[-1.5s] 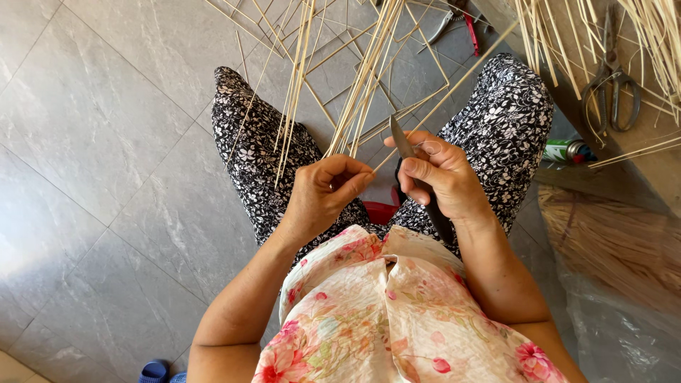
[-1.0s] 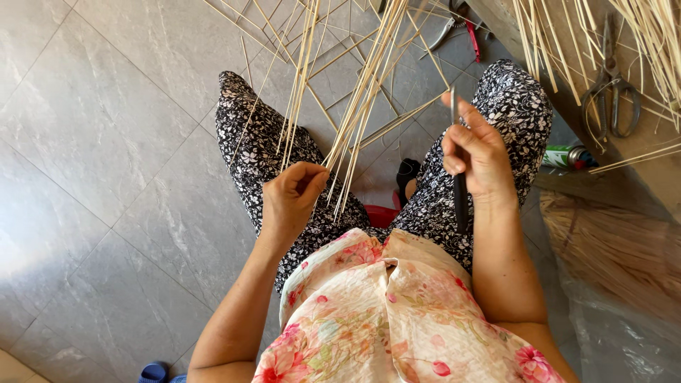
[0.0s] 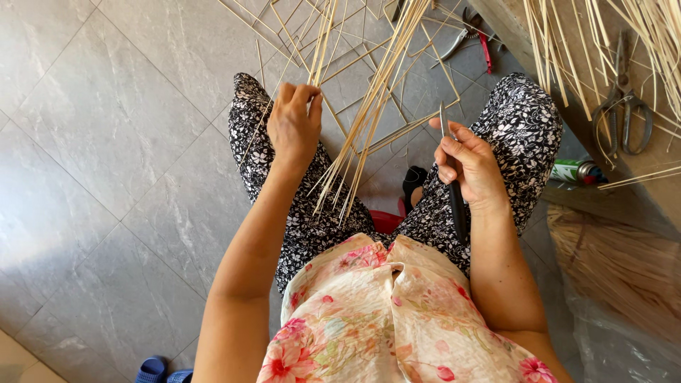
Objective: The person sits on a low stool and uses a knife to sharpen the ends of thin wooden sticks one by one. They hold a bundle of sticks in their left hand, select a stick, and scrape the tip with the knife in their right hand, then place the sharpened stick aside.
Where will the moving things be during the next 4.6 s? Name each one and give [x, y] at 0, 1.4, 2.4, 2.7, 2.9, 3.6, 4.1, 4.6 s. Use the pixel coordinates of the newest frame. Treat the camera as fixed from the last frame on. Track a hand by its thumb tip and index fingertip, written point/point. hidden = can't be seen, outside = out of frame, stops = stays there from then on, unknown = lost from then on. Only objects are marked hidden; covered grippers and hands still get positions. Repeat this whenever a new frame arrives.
black-handled knife: [452, 173] [449, 180] [430, 197] [440, 190] [437, 193] [422, 200] [436, 188] [466, 180]
thin wooden stick: [317, 74] [400, 62] [471, 96] [472, 109] [469, 105] [474, 101] [473, 110] [465, 135]
left hand: [320, 95]/[314, 94] [361, 149]/[363, 146] [388, 189]/[387, 187] [380, 198]/[379, 197] [381, 198]/[379, 198] [382, 187]/[377, 186] [376, 197]/[374, 194] [369, 208]/[365, 206]
right hand: [445, 140]/[435, 125] [441, 152]/[427, 120] [417, 178]/[406, 154] [432, 171]/[418, 151] [426, 176]/[413, 153] [404, 183]/[394, 164] [420, 173]/[409, 159] [455, 161]/[446, 145]

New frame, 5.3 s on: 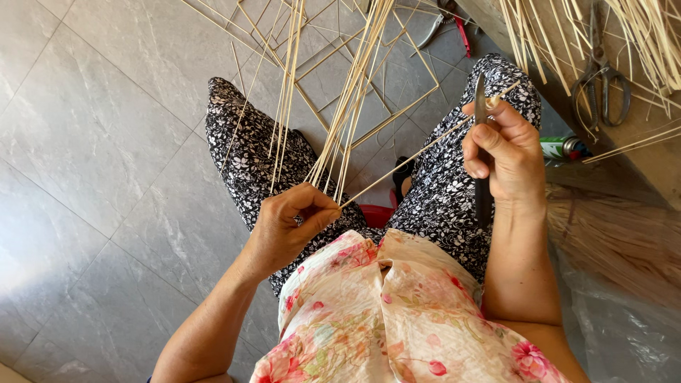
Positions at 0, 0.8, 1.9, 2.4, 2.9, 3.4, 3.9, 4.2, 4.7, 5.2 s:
black-handled knife: [482, 149] [571, 162] [433, 181] [448, 169] [417, 181] [420, 177] [465, 160] [506, 155] [536, 189] [503, 168]
thin wooden stick: [430, 146] [432, 135] [378, 124] [371, 142] [432, 126] [422, 129] [393, 163] [383, 180] [380, 105] [352, 85]
left hand: [338, 214]/[333, 211] [320, 208]/[319, 207] [329, 119]/[329, 120] [354, 169]/[355, 152] [373, 161]/[374, 156] [370, 174]/[371, 168] [355, 190]/[357, 185] [354, 197]/[355, 190] [334, 163]/[341, 157] [345, 73]/[343, 73]
right hand: [475, 125]/[467, 111] [603, 123]/[596, 120] [425, 166]/[410, 125] [442, 150]/[420, 123] [402, 168]/[392, 136] [406, 162]/[396, 144] [458, 134]/[449, 120] [511, 128]/[505, 113] [569, 144]/[558, 133] [520, 132]/[518, 121]

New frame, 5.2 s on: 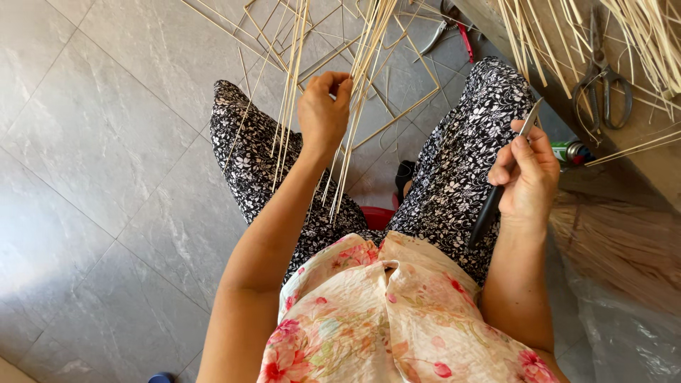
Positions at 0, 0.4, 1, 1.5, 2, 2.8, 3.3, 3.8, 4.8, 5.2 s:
black-handled knife: [504, 173] [507, 172] [508, 172] [507, 171] [451, 184] [426, 170] [439, 179] [427, 186] [428, 176] [405, 190]
very thin wooden stick: [254, 94] [254, 94] [250, 85] [262, 78] [352, 54] [437, 80] [466, 82] [341, 136] [357, 155] [376, 156]
left hand: [348, 79]/[346, 79] [345, 80]/[341, 72] [267, 80]/[258, 75] [270, 93]/[271, 91] [331, 124]/[337, 122] [359, 170]/[360, 165] [361, 170]/[361, 164] [348, 147]/[349, 138] [363, 164]/[360, 153] [366, 168]/[371, 168]
right hand: [521, 137]/[519, 127] [523, 136]/[521, 124] [526, 135]/[523, 125] [524, 134]/[521, 123] [445, 157]/[443, 117] [415, 149]/[407, 113] [441, 147]/[416, 111] [423, 164]/[398, 141] [425, 153]/[405, 117] [391, 178]/[377, 149]

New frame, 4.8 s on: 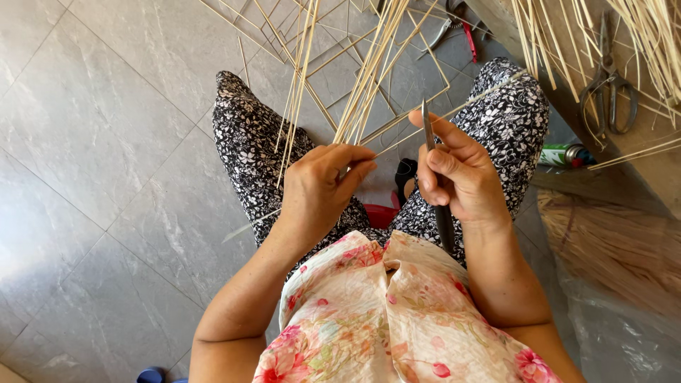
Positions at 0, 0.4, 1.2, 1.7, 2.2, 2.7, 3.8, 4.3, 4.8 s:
black-handled knife: [436, 177] [412, 190] [450, 169] [493, 162] [454, 184] [473, 164] stops
very thin wooden stick: [378, 155] [391, 156] [382, 178] [371, 191] [406, 172] [348, 103] hidden hidden hidden
left hand: [371, 163]/[369, 152] [374, 167]/[378, 167] [366, 187]/[371, 191] [366, 192]/[366, 198] [398, 179]/[398, 181] [345, 103]/[340, 104] [298, 75]/[292, 81] [297, 81]/[291, 88] [296, 87]/[291, 93]
right hand: [434, 153]/[415, 117] [398, 178]/[385, 148] [444, 146]/[431, 126] [503, 131]/[495, 112] [450, 157]/[435, 129] [479, 130]/[463, 107] [471, 130]/[456, 110] stops

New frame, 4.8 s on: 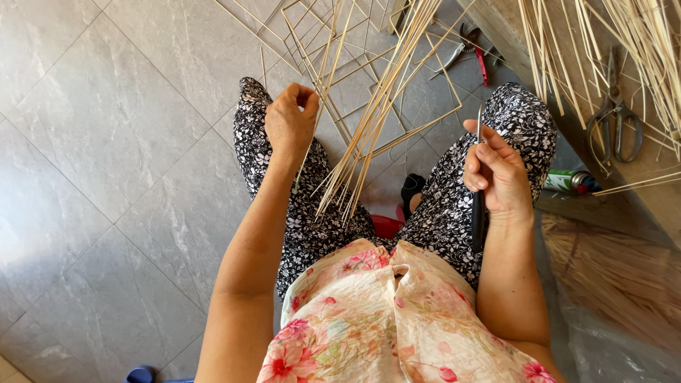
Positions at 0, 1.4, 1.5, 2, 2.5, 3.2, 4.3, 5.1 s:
black-handled knife: [478, 179] [479, 179] [479, 178] [478, 177] [479, 178] [448, 194] [472, 184] [557, 166]
thin wooden stick: hidden hidden hidden [324, 82] [324, 69] [421, 68] [466, 148] [473, 163]
left hand: [315, 94]/[309, 99] [323, 88]/[313, 91] [322, 86]/[312, 90] [322, 89]/[316, 92] [320, 82]/[320, 84] [371, 149]/[371, 145] [376, 212]/[376, 206] [331, 222]/[334, 219]
right hand: [482, 144]/[468, 126] [484, 145]/[470, 125] [484, 145]/[470, 125] [483, 143]/[469, 124] [482, 144]/[469, 125] [441, 168]/[427, 142] [463, 159]/[450, 153] [582, 128]/[568, 130]

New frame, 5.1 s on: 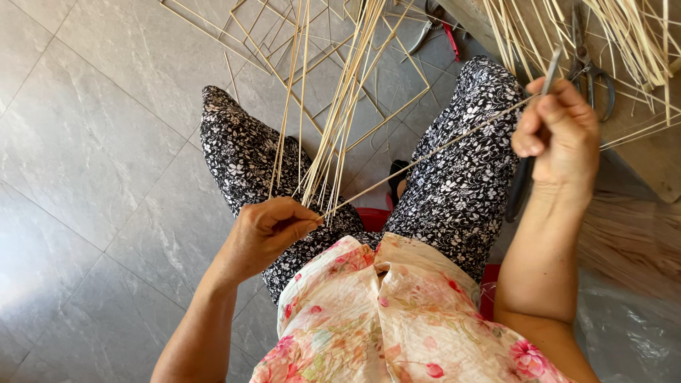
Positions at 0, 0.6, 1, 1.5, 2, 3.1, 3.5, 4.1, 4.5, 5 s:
black-handled knife: [533, 136] [402, 210] [431, 175] [415, 185] [401, 192] [471, 158] [538, 146] [474, 200] [418, 195] [454, 172]
thin wooden stick: [447, 145] [281, 117] [326, 147] [368, 159] [388, 156] [368, 186] [352, 184] [386, 163] [392, 166] [380, 182]
left hand: [312, 224]/[315, 220] [328, 134]/[329, 131] [362, 187]/[365, 172] [355, 170]/[355, 163] [367, 179]/[364, 171] [353, 200]/[351, 195] [337, 198]/[336, 193] [370, 178]/[370, 174] [379, 182]/[375, 175] [365, 193]/[363, 188]
right hand: [553, 94]/[539, 98] [388, 196]/[368, 157] [428, 151]/[411, 114] [404, 167]/[389, 126] [384, 176]/[374, 164] [470, 128]/[457, 125] [562, 113]/[548, 114] [473, 175]/[465, 134] [401, 175]/[390, 161] [447, 149]/[435, 139]

